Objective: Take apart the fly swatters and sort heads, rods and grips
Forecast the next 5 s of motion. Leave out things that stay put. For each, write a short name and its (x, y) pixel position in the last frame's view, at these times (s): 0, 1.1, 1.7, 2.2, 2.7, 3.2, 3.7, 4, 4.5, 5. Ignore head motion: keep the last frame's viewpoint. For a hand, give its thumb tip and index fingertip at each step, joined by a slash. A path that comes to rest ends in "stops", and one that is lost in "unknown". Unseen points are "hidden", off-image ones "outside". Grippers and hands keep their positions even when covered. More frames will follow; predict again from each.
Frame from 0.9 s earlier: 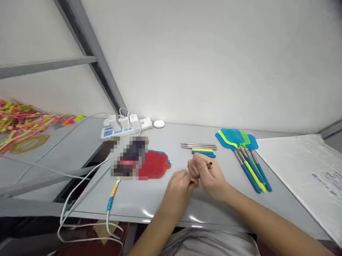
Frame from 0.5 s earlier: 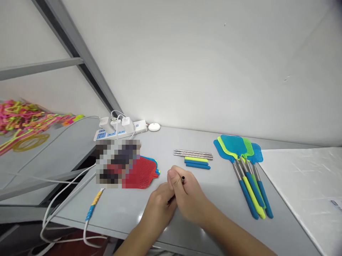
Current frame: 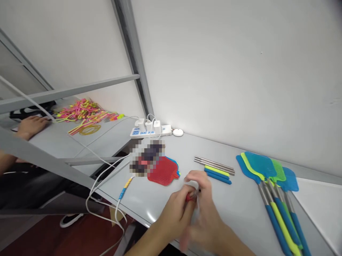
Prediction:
red fly swatter head: (163, 171) (184, 171) (254, 194) (257, 195) (293, 219) (325, 237) outside outside outside hidden
telescopic rod with red grip: (190, 196) (168, 185) (182, 196) (194, 204) (199, 222) (219, 233) (233, 230) (214, 251) outside outside
right hand: (185, 208)/(188, 179) (196, 180)/(187, 172) (241, 201)/(227, 203) (248, 206)/(236, 219) (254, 214)/(257, 238) (284, 230)/(281, 250) (316, 255)/outside outside outside outside

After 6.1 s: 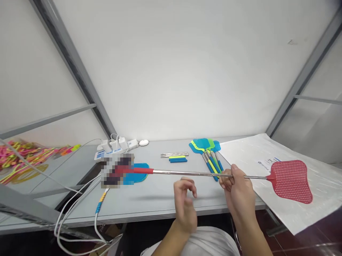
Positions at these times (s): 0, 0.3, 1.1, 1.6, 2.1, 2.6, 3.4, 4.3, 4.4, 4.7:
red fly swatter head: (291, 181) (273, 183) (293, 171) (319, 179) (299, 170) (316, 172) (307, 179) (260, 183) (254, 181) (251, 176)
telescopic rod with red grip: (192, 174) (179, 184) (164, 183) (180, 183) (169, 180) (176, 180) (206, 184) (175, 186) (172, 185) (169, 182)
left hand: (183, 197)/(191, 188) (136, 182)/(151, 183) (103, 187)/(121, 186) (138, 183)/(152, 181) (127, 178)/(137, 178) (103, 182)/(111, 185) (152, 182)/(161, 185) (130, 180)/(139, 187) (135, 180)/(144, 186) (132, 178)/(140, 182)
right hand: (233, 164)/(235, 183) (216, 169)/(222, 187) (243, 160)/(244, 178) (218, 168)/(219, 188) (224, 164)/(228, 183) (259, 163)/(259, 177) (214, 171)/(213, 188) (235, 169)/(220, 164) (229, 169)/(214, 164) (243, 169)/(220, 155)

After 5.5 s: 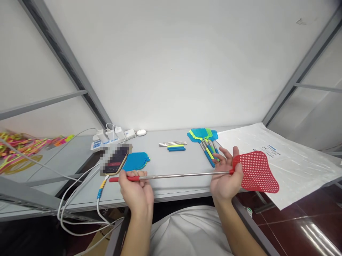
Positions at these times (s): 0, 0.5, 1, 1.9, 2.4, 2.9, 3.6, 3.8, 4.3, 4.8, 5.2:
red fly swatter head: (256, 171) (223, 164) (222, 108) (204, 131) (204, 131) (204, 131) (204, 131) (204, 131) (206, 130) stops
telescopic rod with red grip: (172, 176) (175, 172) (225, 143) (213, 146) stops
bunch of blue and green fly swatters: (206, 144) (206, 144) (206, 144) (206, 144) (206, 144) (206, 144) (207, 139) stops
left hand: (128, 170)/(135, 178) (162, 165)/(174, 170) (175, 159)/(176, 156) (153, 163)/(155, 163) (179, 159)/(179, 151) (221, 174)/(216, 148) (218, 162)/(214, 145) (216, 160)/(214, 145) (215, 159)/(213, 145) (215, 160)/(215, 147) (214, 160)/(213, 145)
right hand: (237, 163)/(232, 147) (204, 157)/(199, 143) (221, 139)/(221, 142) (229, 147)/(224, 145) (185, 145)/(182, 144) (223, 159)/(222, 153) (218, 160)/(216, 150) (218, 160)/(216, 151) (218, 160)/(214, 152) (217, 160)/(216, 150) (215, 158)/(217, 150)

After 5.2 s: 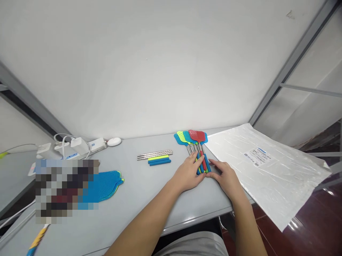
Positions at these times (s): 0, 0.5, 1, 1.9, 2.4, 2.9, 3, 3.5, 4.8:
blue grip: (160, 163) (160, 163) (160, 163) (142, 172) (135, 194) (138, 192) (137, 191) (138, 194) hidden
telescopic metal rod: hidden (153, 159) (150, 160) (130, 161) (101, 163) (95, 171) (97, 171) (58, 192) hidden
left hand: (206, 175)/(204, 155) (184, 178)/(187, 168) (152, 176)/(154, 171) (138, 173)/(139, 168) (132, 190)/(137, 187) (133, 191)/(137, 192) (134, 191)/(137, 192) (135, 188)/(141, 190) unknown
right hand: (207, 171)/(209, 160) (203, 165)/(201, 161) (154, 153)/(153, 156) unknown

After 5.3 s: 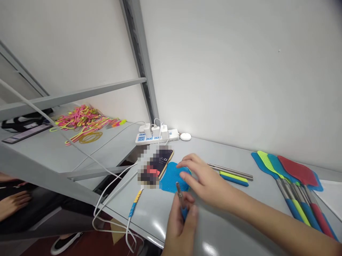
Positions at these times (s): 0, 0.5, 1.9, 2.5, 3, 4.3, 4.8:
blue fly swatter head: (174, 176) (177, 184) (318, 196) (320, 202) (318, 202) outside hidden
blue grip: (184, 213) (178, 222) (243, 229) (242, 235) (242, 238) outside outside
telescopic metal rod: (180, 192) (176, 186) (263, 220) (262, 224) (258, 229) outside outside
left hand: (194, 212)/(194, 210) (177, 200)/(185, 205) (257, 230)/(255, 238) (259, 234)/(253, 243) (246, 237)/(250, 240) outside outside
right hand: (184, 175)/(176, 170) (190, 206)/(180, 195) (334, 208)/(327, 235) (330, 217)/(332, 245) (290, 209)/(284, 216) outside unknown

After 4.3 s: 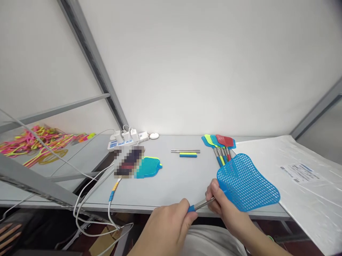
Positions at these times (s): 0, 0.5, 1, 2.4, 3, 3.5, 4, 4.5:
blue fly swatter head: (247, 183) (288, 167) (288, 187) hidden hidden (297, 174) (289, 172) (299, 135)
blue grip: (188, 210) (173, 216) (141, 231) (117, 206) (102, 203) (107, 176) (111, 151) (96, 184)
telescopic metal rod: (204, 203) (215, 198) (205, 209) (221, 201) (224, 200) (181, 182) (182, 157) (184, 162)
left hand: (190, 211)/(185, 222) (176, 215)/(169, 227) (193, 215)/(185, 220) (158, 213)/(163, 210) (128, 194)/(144, 196) unknown
right hand: (214, 180)/(209, 197) (256, 159)/(251, 181) (220, 187)/(211, 212) unknown

